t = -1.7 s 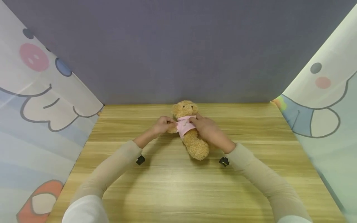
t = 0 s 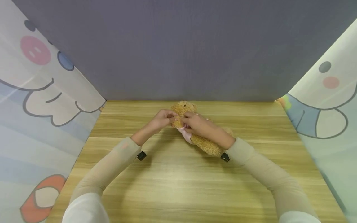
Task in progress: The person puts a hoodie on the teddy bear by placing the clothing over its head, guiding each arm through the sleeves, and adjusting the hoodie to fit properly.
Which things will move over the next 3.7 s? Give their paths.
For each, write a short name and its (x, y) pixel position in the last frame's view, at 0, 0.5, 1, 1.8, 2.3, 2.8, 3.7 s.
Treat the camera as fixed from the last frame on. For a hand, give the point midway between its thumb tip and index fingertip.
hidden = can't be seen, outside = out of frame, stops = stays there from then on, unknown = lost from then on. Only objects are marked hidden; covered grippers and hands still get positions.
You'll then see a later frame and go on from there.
small pink hoodie: (186, 134) (185, 132) (185, 121) (190, 128) (193, 123) (192, 124) hidden
left hand: (177, 119) (177, 121) (175, 119) (182, 137) (182, 129) (182, 126) unknown
right hand: (184, 128) (179, 128) (190, 118) (200, 136) (204, 123) (206, 118) unknown

